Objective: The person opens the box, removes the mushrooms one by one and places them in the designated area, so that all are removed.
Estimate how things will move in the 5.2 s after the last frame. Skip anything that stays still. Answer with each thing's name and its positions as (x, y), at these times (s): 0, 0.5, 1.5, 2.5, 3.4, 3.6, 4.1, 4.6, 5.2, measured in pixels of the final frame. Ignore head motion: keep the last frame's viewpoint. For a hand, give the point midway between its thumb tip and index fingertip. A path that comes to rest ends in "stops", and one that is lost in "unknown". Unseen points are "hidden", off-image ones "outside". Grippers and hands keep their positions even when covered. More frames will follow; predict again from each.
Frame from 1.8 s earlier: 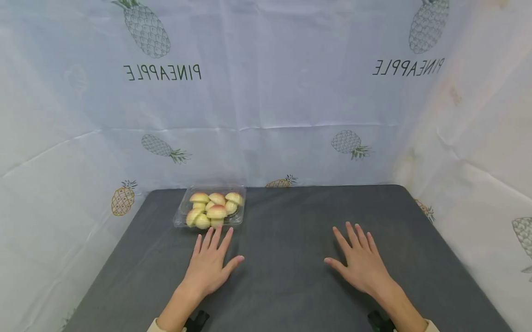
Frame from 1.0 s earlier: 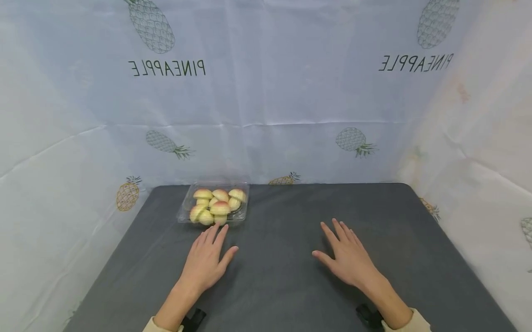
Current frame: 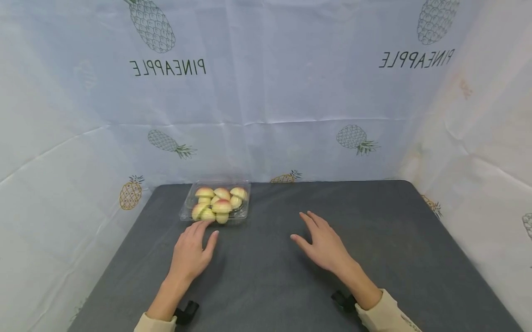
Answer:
clear plastic clamshell box: (216, 201) (216, 201) (216, 201) (216, 201) (217, 202) (217, 202) (217, 202) (221, 203) (226, 205)
left hand: (212, 230) (204, 227) (181, 220) (180, 212) (185, 204) (186, 204) (188, 203) (191, 205) (197, 208)
right hand: (296, 227) (287, 222) (271, 216) (256, 211) (244, 208) (242, 207) (239, 205) (242, 206) (249, 209)

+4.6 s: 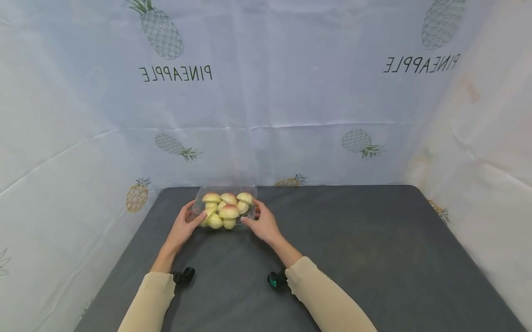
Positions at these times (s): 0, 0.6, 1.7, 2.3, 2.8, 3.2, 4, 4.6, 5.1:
clear plastic clamshell box: (225, 206) (231, 208) (246, 210) (254, 212) (260, 213) (265, 216) (277, 217) (284, 219) (288, 220)
yellow mushroom with reddish cap: (229, 216) (235, 218) (251, 220) (259, 222) (265, 224) (270, 227) (282, 228) (289, 230) (293, 231)
left hand: (197, 207) (202, 211) (219, 214) (228, 215) (234, 217) (239, 220) (251, 222) (258, 223) (262, 224)
right hand: (247, 209) (253, 212) (270, 215) (279, 218) (287, 220) (292, 223) (306, 228) (314, 227) (320, 230)

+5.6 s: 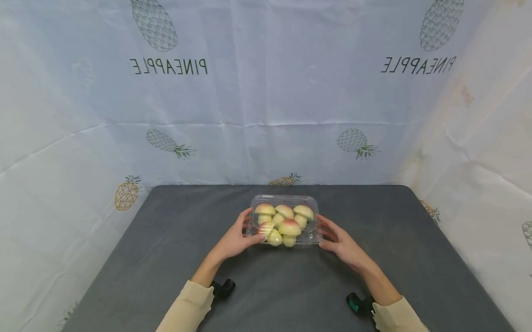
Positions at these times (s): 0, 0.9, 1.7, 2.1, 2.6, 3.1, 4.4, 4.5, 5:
right hand: (319, 231) (318, 229) (316, 231) (315, 229) (314, 233) (317, 232) (319, 222) (319, 221) (322, 212)

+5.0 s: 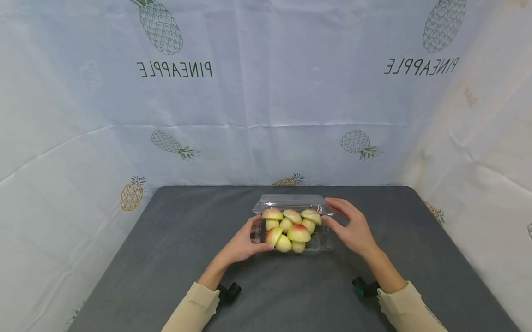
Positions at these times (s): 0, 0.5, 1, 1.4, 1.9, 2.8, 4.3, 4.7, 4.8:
right hand: (326, 212) (330, 201) (331, 195) (331, 191) (330, 186) (326, 185) (322, 201) stops

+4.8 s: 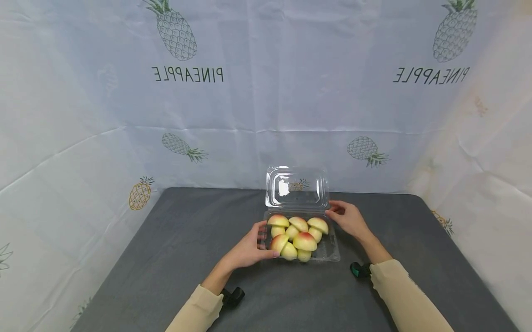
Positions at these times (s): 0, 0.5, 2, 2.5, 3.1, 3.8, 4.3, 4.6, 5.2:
right hand: (329, 209) (330, 210) (323, 228) (313, 237) (303, 243) (301, 244) (303, 243) (303, 243) (307, 238)

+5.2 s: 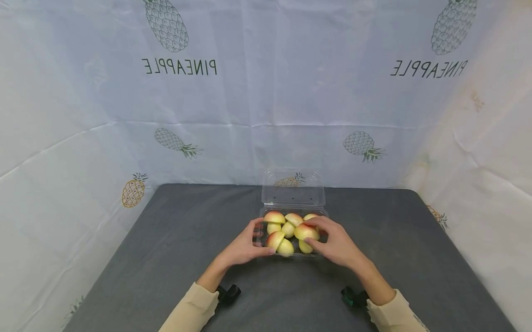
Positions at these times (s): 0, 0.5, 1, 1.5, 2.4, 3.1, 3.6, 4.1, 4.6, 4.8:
yellow mushroom with reddish cap: (307, 237) (312, 232) (317, 228) (320, 225) (338, 219) (344, 215) (346, 219) stops
right hand: (304, 234) (309, 229) (316, 225) (320, 222) (339, 215) (345, 209) (347, 212) (345, 213) (347, 209) (345, 208)

